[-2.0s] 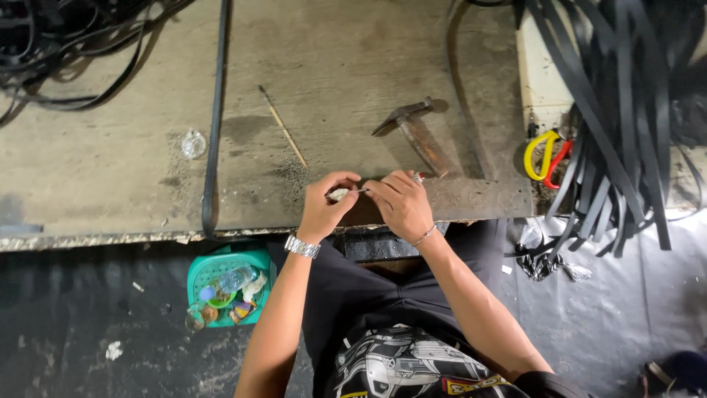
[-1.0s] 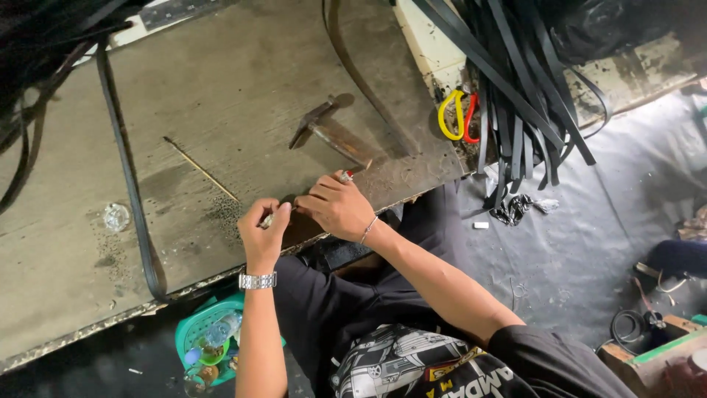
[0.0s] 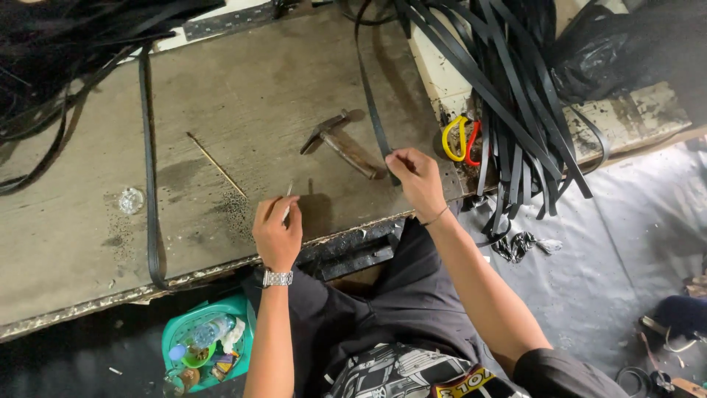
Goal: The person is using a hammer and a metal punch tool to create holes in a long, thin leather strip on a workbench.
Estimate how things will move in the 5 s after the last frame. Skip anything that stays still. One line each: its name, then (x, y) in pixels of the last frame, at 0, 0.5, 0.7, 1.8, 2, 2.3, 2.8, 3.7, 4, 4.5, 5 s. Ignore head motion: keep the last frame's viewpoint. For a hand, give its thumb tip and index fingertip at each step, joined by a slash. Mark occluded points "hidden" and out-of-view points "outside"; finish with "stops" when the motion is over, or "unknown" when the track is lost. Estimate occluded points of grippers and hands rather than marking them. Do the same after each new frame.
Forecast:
metal punch with white wrapped grip: (286, 207) (306, 200) (299, 209) (296, 219) (294, 219) (290, 220) (284, 221) (279, 181) (283, 179) (280, 175) (285, 172)
long black leather strip: (368, 94) (355, 103) (347, 108) (276, 125) (279, 119) (275, 121) (277, 127) (279, 131) stops
left hand: (291, 202)/(298, 198) (319, 193)/(324, 196) (311, 203)/(311, 213) (305, 213)/(302, 221) (316, 213)/(313, 219) (328, 214)/(326, 224) (293, 233)/(285, 200) (276, 178)/(272, 166) (277, 181)/(281, 166) (281, 175)/(279, 166) (288, 172)/(285, 164)
right hand: (389, 158)/(387, 162) (320, 212)/(322, 215) (326, 212)/(316, 212) (311, 230)/(306, 192) (339, 235)/(332, 228) (315, 197)/(301, 186) (319, 209)/(300, 178) (308, 203)/(296, 166) stops

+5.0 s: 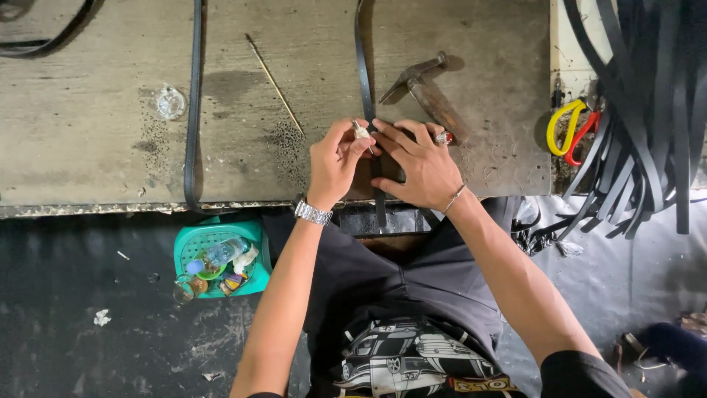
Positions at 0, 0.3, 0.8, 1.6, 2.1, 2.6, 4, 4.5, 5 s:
wooden-handled hammer: (431, 97) (431, 97) (431, 97) (431, 97) (431, 97) (437, 99) (468, 98) stops
metal punch with white wrapped grip: (361, 134) (362, 133) (367, 139) (371, 144) (371, 145) (375, 148) (360, 136) stops
left hand: (367, 136)/(364, 123) (368, 137)/(365, 124) (378, 143)/(373, 128) (381, 149)/(375, 137) (376, 149)/(381, 140) (385, 153)/(387, 144) (366, 141)/(368, 131) (362, 136)/(364, 127) (368, 138)/(368, 126)
right hand: (371, 180)/(375, 135) (371, 178)/(375, 135) (370, 181)/(374, 136) (370, 180)/(377, 137) (393, 158)/(390, 131) (435, 121)/(457, 121) (374, 172)/(373, 132) (373, 178)/(375, 136) (375, 181)/(376, 137)

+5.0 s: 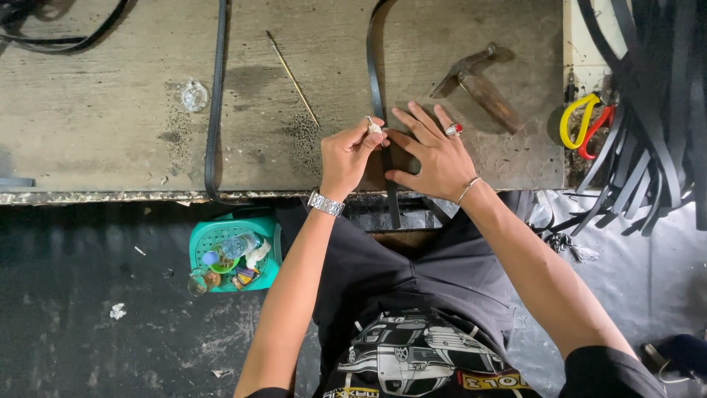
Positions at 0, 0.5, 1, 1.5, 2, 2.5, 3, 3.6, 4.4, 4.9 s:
wooden-handled hammer: (483, 92) (486, 85) (425, 135) (486, 87) (489, 86) (489, 86) (489, 86) (451, 104) (489, 82) (489, 86)
metal punch with white wrapped grip: (374, 128) (386, 138) (387, 141) (388, 141) (379, 131) (368, 122) (379, 128) (382, 134) (384, 138) (372, 126)
left hand: (382, 130)/(382, 118) (398, 142)/(396, 127) (395, 146)/(394, 131) (398, 146)/(394, 132) (388, 139)/(386, 122) (375, 125)/(376, 114) (390, 131)/(387, 117) (392, 136)/(389, 123) (394, 141)/(388, 125) (382, 133)/(384, 128)
right hand: (387, 174)/(390, 130) (482, 102)/(510, 94) (429, 157)/(450, 151) (479, 112)/(506, 102) (387, 167)/(389, 122) (386, 173)/(391, 131) (394, 160)/(401, 124) (483, 133)/(507, 124) (482, 99)/(508, 92) (386, 165)/(386, 125)

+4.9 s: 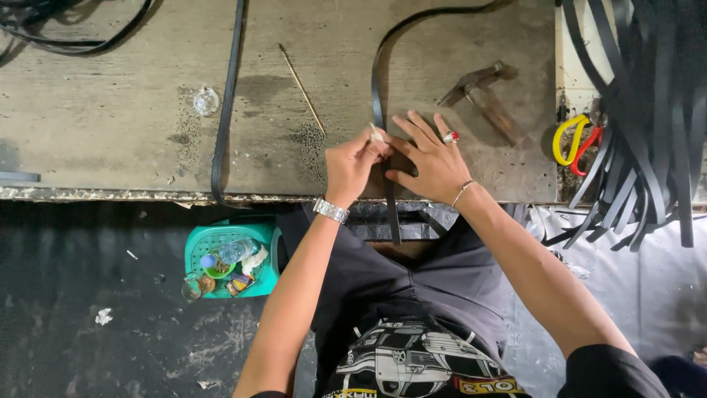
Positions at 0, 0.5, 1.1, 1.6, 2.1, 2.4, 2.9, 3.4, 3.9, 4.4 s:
wooden-handled hammer: (487, 104) (487, 104) (487, 104) (487, 104) (486, 101) (429, 140) (435, 139) (481, 103) stops
metal punch with white wrapped grip: (377, 136) (370, 134) (377, 138) (384, 142) (383, 145) (386, 149) (388, 149) (390, 151) (364, 135) (370, 136)
left hand: (387, 143)/(388, 138) (375, 137)/(376, 128) (385, 141)/(383, 131) (393, 146)/(388, 133) (397, 148)/(393, 142) (399, 151)/(391, 144) (399, 153)/(392, 140) (400, 156)/(394, 142) (369, 138)/(368, 125) (377, 138)/(376, 127)
right hand: (388, 174)/(390, 136) (389, 185)/(392, 148) (389, 186)/(395, 152) (392, 184)/(400, 152) (483, 114)/(503, 112) (430, 163)/(449, 152) (431, 159)/(454, 148) (427, 151)/(431, 112) (388, 185)/(387, 144) (388, 186)/(390, 148)

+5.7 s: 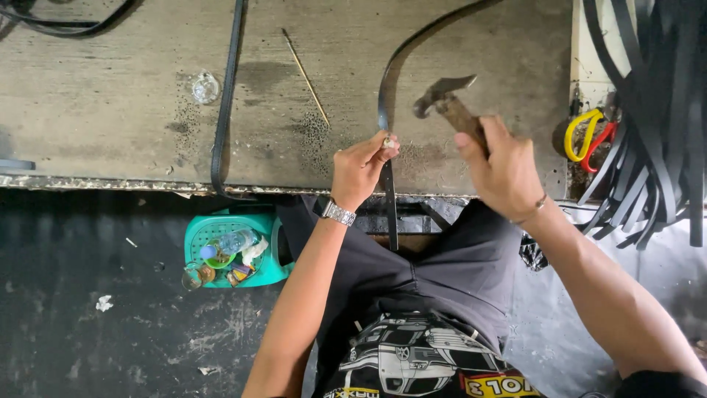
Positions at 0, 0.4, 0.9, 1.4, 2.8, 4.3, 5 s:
wooden-handled hammer: (462, 119) (465, 137) (488, 98) (495, 105) (495, 105) (485, 105) (503, 109)
metal punch with white wrapped grip: (389, 143) (387, 144) (390, 143) (367, 131) (382, 136) (389, 143) (333, 137)
left hand: (397, 147)/(394, 134) (398, 148)/(395, 136) (401, 147)/(396, 132) (366, 133)/(372, 123) (391, 140)/(389, 127) (399, 148)/(396, 131) (323, 133)/(335, 128)
right hand: (458, 136)/(471, 134) (454, 154)/(460, 145) (488, 115)/(507, 103) (386, 171)/(389, 132) (388, 184)/(396, 147) (477, 125)/(502, 114) (379, 175)/(395, 123)

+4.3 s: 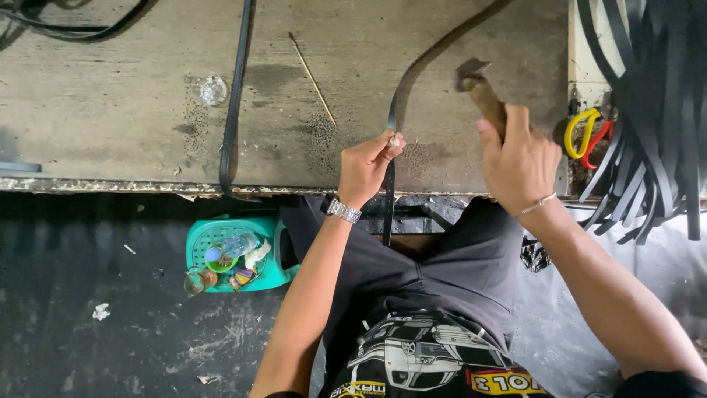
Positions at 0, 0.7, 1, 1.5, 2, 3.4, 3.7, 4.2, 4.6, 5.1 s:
wooden-handled hammer: (488, 104) (505, 108) stops
metal punch with white wrapped grip: (394, 142) (338, 135) (356, 148) (389, 168) (382, 158) (365, 119) (367, 121) (381, 125) (385, 123) (388, 124)
long black leather strip: (398, 88) (398, 88) (409, 87) (435, 85) (371, 76) (390, 75) (391, 77) stops
left hand: (404, 146)/(402, 129) (328, 131)/(340, 127) (360, 150)/(374, 148) (407, 167)/(403, 170) (386, 161)/(380, 165) (372, 122)/(367, 112) (365, 117)/(369, 112) (387, 127)/(386, 121) (390, 125)/(389, 117) (394, 126)/(392, 117)
right hand: (481, 124)/(505, 113) (383, 174)/(399, 122) (382, 183)/(395, 129) (436, 81)/(426, 83) (397, 114)/(386, 78) (386, 172)/(396, 124) stops

